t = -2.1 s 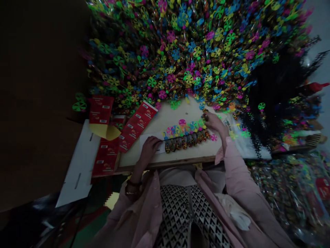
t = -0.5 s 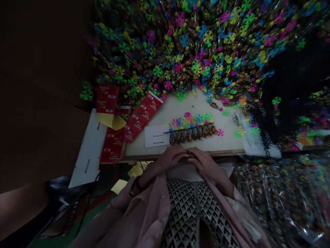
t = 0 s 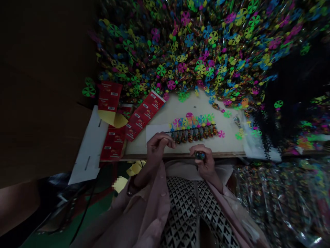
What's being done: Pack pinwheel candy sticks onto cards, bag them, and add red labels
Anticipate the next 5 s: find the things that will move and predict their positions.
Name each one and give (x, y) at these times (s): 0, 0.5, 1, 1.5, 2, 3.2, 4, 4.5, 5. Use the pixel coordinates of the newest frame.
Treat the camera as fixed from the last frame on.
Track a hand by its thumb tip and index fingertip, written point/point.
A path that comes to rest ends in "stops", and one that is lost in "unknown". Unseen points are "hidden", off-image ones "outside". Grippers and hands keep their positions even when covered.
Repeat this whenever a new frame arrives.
row of pinwheel candies on black strip: (193, 131) (193, 131) (193, 131) (191, 128) (190, 127) (175, 134) (176, 135) (178, 132) (181, 129)
strip of red labels: (144, 114) (144, 114) (144, 114) (144, 114) (144, 114) (144, 114) (147, 122) (149, 122) (146, 116)
pinwheel candy stick: (199, 156) (192, 142) (181, 134) (167, 131) (165, 131) hidden hidden hidden hidden
left hand: (170, 140)/(173, 145) (146, 167)/(144, 169) (163, 137)/(165, 131) (167, 132)/(167, 135) (167, 133)/(167, 135) (147, 136)/(150, 135) (147, 133)/(147, 131) (174, 136)/(176, 130) (136, 118)/(140, 115)
right hand: (197, 161)/(193, 151) (199, 135)/(201, 134) (188, 137)/(188, 129) (166, 138)/(164, 132) (168, 142)/(166, 133) (205, 130)/(201, 129) (204, 137)/(200, 135) unknown

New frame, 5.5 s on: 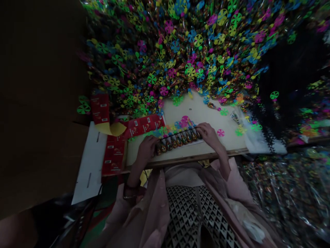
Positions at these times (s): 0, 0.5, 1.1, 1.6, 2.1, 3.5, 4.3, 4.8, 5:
row of pinwheel candies on black strip: (177, 138) (176, 139) (176, 140) (177, 140) (177, 141) (173, 140) (196, 138) stops
white slotted card: (176, 141) (176, 142) (176, 141) (177, 140) (177, 140) (175, 140) (200, 136) stops
pink pinwheel candy stick: (214, 107) (214, 107) (214, 107) (214, 107) (214, 107) (214, 107) (214, 107) (218, 105) (244, 110)
left hand: (158, 141)/(161, 141) (154, 140)/(157, 140) (155, 141)/(158, 141) (156, 141)/(158, 141) (162, 140)/(162, 137) (154, 151)/(148, 142) (189, 119)/(192, 116) (215, 118)/(217, 112) (219, 136)/(219, 132)
right hand: (197, 130)/(194, 128) (192, 127)/(193, 125) (194, 128)/(197, 132) (196, 141)/(199, 143) (202, 140)/(199, 144) (202, 138)/(201, 137) (228, 116)/(226, 117) (224, 107)/(219, 98) (241, 110)/(253, 99)

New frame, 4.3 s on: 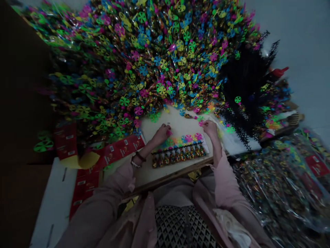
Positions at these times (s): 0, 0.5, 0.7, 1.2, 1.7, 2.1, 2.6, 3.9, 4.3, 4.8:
pink pinwheel candy stick: (190, 116) (194, 116) (214, 119) (206, 145) (199, 143) hidden hidden hidden hidden hidden
blue pinwheel candy stick: hidden hidden hidden hidden hidden (179, 105) (178, 126) (185, 135) (195, 142) (198, 141)
left hand: (169, 134)/(171, 131) (192, 130)/(193, 124) (196, 147)/(197, 143) (196, 144)/(197, 146) (197, 148)/(198, 148) (185, 111)/(183, 106) (175, 126)/(177, 122) (182, 145)/(184, 138) (194, 151)/(193, 140) (193, 149)/(194, 150)
right hand: (204, 125)/(203, 126) (198, 118)/(193, 110) (211, 119)/(218, 109) (209, 147)/(210, 142) (203, 146)/(199, 143) (204, 117)/(204, 113) (197, 124)/(196, 117) (199, 155)/(195, 144) (205, 151)/(202, 145) (197, 152)/(201, 141)

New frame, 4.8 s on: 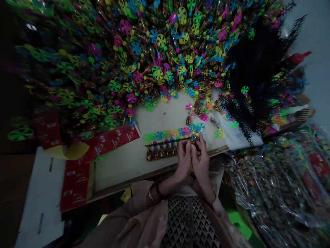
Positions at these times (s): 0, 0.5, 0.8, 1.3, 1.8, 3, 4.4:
pink pinwheel candy with yellow stem: (189, 114) (189, 114) (189, 113) (175, 121) (176, 137) (173, 166) (160, 149)
left hand: (190, 143)/(191, 144) (174, 127)/(178, 125) (189, 120)/(188, 114) (173, 126)/(173, 122) (182, 147)/(175, 136) (187, 163)/(186, 163) (171, 147)/(173, 149)
right hand: (194, 147)/(200, 135) (190, 135)/(189, 133) (189, 137)/(189, 136) (198, 105)/(194, 104) (197, 131)/(198, 124) unknown

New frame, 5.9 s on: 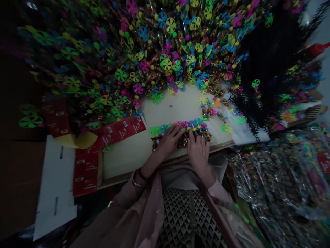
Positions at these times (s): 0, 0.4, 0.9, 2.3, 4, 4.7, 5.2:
orange pinwheel candy stick: (221, 103) (221, 103) (221, 103) (221, 103) (210, 97) (166, 137) (167, 135)
left hand: (178, 137)/(185, 129) (177, 142)/(185, 135) (175, 142)/(184, 134) (170, 139)/(173, 129) (169, 137)/(165, 123) (166, 142)/(161, 129) (168, 142)/(165, 131)
right hand: (190, 141)/(191, 131) (191, 140)/(192, 133) (192, 141)/(189, 133) (191, 133)/(192, 127) (214, 99)/(216, 97) (176, 141)/(173, 131) (173, 144)/(171, 136)

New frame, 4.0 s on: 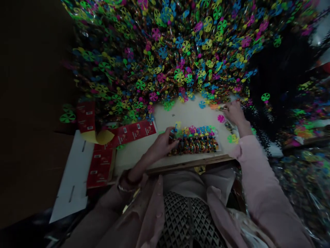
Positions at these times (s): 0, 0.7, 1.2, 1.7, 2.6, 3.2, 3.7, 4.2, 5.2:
orange pinwheel candy stick: (220, 107) (175, 140) (176, 139) (176, 138) hidden hidden hidden hidden hidden
blue pinwheel candy stick: hidden hidden hidden hidden (173, 111) (169, 102) (164, 140) (163, 139) (161, 144)
green pinwheel candy stick: hidden hidden hidden hidden (204, 111) (195, 119) (197, 116) (196, 116) (166, 145)
left hand: (178, 140)/(176, 127) (174, 146)/(171, 133) (177, 146)/(174, 135) (176, 149)/(174, 137) (176, 112)/(178, 108) (173, 104)/(174, 105) (162, 143)/(161, 135) (163, 142)/(161, 132) (163, 152)/(161, 141)
right hand: (224, 109)/(225, 108) (184, 145)/(182, 136) (181, 149)/(180, 140) (179, 149)/(176, 141) (202, 115)/(203, 111) (191, 110)/(191, 97) (191, 123)/(198, 117) (193, 123)/(196, 115) (166, 156)/(168, 147)

